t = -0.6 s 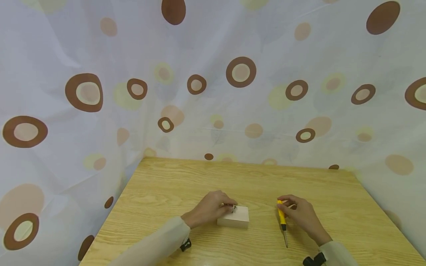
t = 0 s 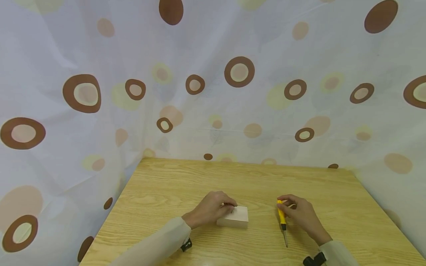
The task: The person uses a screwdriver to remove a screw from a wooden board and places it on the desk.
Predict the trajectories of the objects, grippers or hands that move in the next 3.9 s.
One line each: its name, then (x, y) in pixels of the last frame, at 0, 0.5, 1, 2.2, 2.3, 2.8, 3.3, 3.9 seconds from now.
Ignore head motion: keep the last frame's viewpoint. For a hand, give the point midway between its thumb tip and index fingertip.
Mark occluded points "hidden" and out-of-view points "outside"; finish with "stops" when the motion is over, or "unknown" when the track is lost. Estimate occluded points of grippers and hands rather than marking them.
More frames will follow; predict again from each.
small dark metal screw: (234, 209) hidden hidden (207, 209) (205, 210) (198, 210) (192, 213) hidden
left hand: (240, 204) (241, 206) (235, 201) (215, 201) (213, 201) (207, 202) (202, 205) (199, 207)

